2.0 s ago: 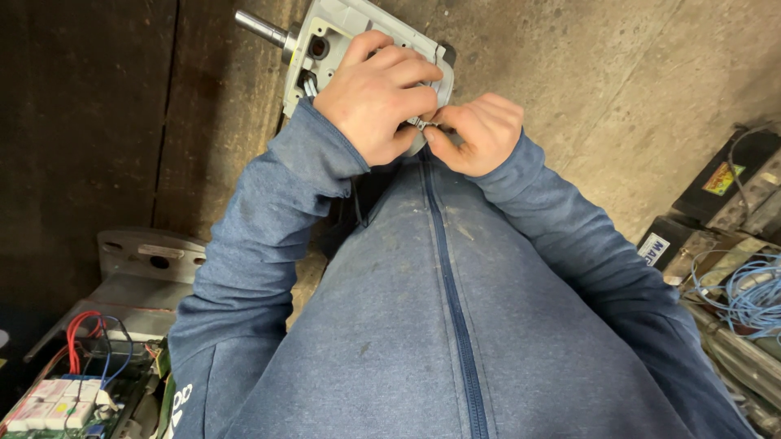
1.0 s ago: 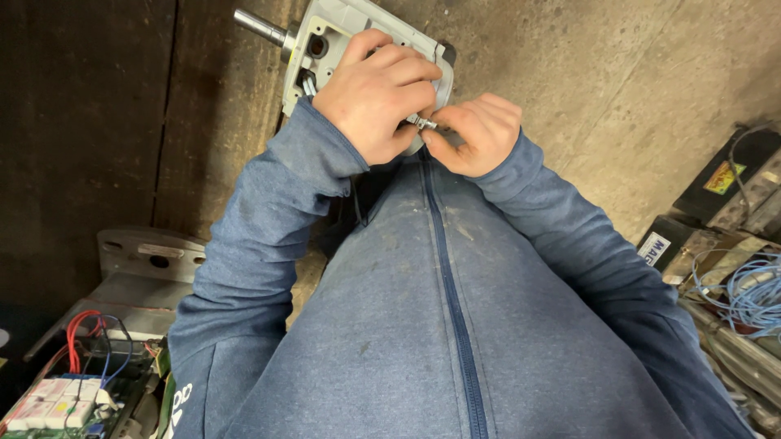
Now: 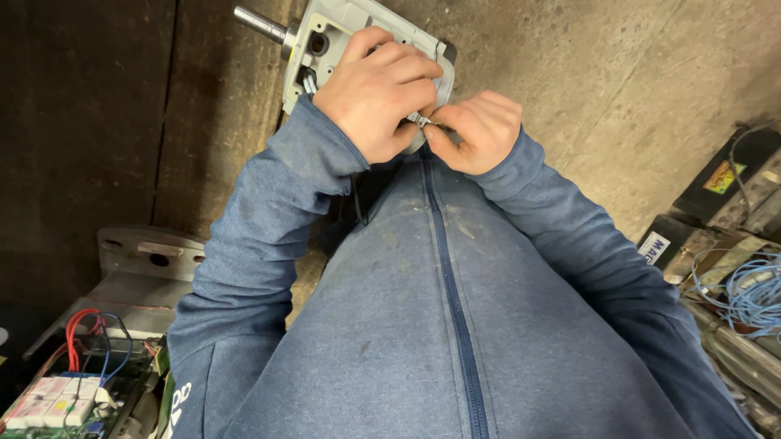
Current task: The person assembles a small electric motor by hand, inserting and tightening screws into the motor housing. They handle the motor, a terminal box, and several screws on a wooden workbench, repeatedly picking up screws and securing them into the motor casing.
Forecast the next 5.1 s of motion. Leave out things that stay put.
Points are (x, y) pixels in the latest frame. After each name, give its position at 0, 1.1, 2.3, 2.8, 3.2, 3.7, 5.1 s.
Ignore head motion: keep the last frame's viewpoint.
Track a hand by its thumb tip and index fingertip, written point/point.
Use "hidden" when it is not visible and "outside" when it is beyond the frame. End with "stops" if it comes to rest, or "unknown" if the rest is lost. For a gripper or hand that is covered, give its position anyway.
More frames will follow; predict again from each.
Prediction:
grey electric motor: (365, 69) (365, 69) (396, 60) (414, 39) (430, 9) outside outside
left hand: (408, 119)/(421, 105) (409, 121)/(420, 108) (455, 78)/(470, 34) outside outside outside (428, 81)/(366, 76)
right hand: (429, 124)/(441, 119) (426, 127)/(439, 117) (440, 113)/(468, 60) (462, 79)/outside (492, 17)/outside outside outside

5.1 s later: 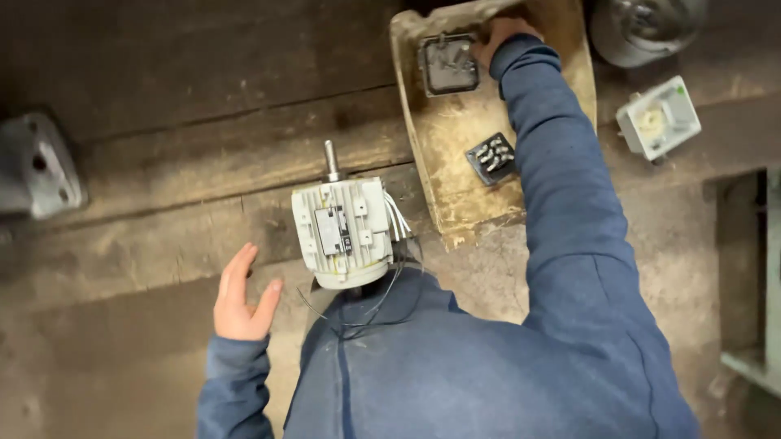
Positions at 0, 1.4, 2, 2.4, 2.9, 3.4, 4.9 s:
silver screw: hidden (340, 419) outside outside outside outside (400, 428)
left hand: (276, 285)/(251, 251) (334, 434)/(330, 419) outside outside outside outside (382, 425)/(383, 422)
right hand: (471, 50)/(488, 35) (349, 425)/(361, 410) outside outside outside outside/(407, 436) (405, 434)/(410, 418)

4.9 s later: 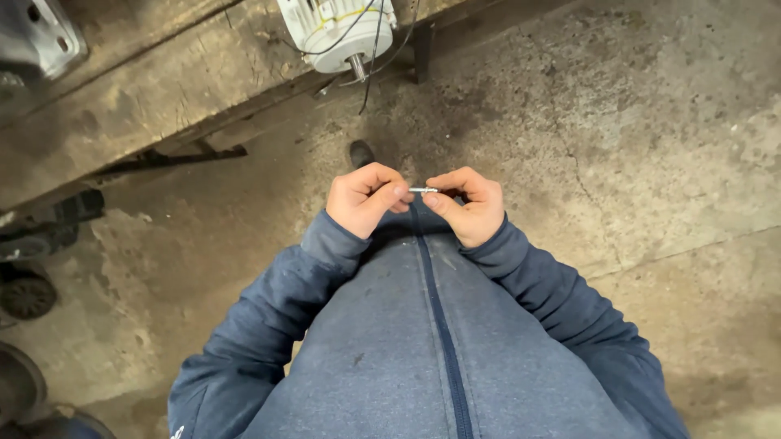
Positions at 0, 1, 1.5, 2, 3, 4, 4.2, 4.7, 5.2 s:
silver screw: (422, 190) (521, 247) (497, 243) (486, 219) (374, 85) (365, 94) (364, 93) (356, 86) (355, 87)
left hand: (400, 185)/(402, 186) (510, 248)/(509, 238) (403, 208)/(399, 209) (399, 210)/(399, 213) outside (324, 2)/outside outside outside outside
right hand: (429, 197)/(434, 183) (512, 251)/(523, 240) (499, 252)/(504, 242) (487, 227)/(488, 219) (377, 96)/(387, 94) (359, 102)/(371, 104) (358, 100)/(371, 101) (352, 97)/(364, 93) (349, 99)/(363, 94)

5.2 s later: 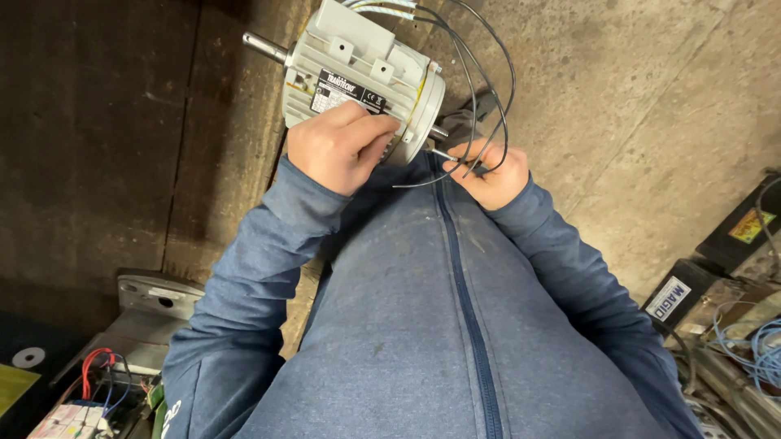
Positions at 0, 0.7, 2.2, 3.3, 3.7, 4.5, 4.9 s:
silver screw: (444, 154) (442, 155) (419, 140) stops
left hand: (388, 134)/(393, 124) (386, 132)/(389, 119) (399, 148)/(409, 125) (396, 137)/(403, 122) stops
right hand: (449, 167)/(457, 153) (447, 167)/(454, 154) (418, 150)/(429, 137) (422, 142)/(431, 130) (416, 146)/(428, 128) (418, 135)/(427, 122) (419, 138)/(428, 123)

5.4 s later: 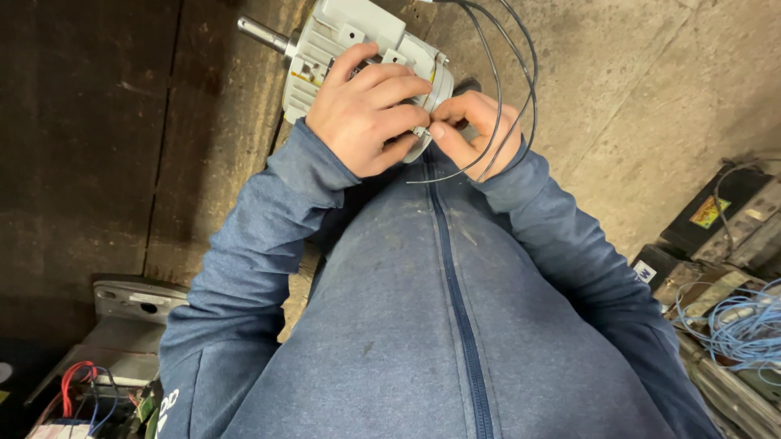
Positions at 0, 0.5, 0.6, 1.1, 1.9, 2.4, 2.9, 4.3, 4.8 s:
right hand: (433, 131)/(441, 118) (439, 120)/(444, 105) (436, 129)/(444, 105) (438, 124)/(446, 104) (437, 130)/(451, 100) stops

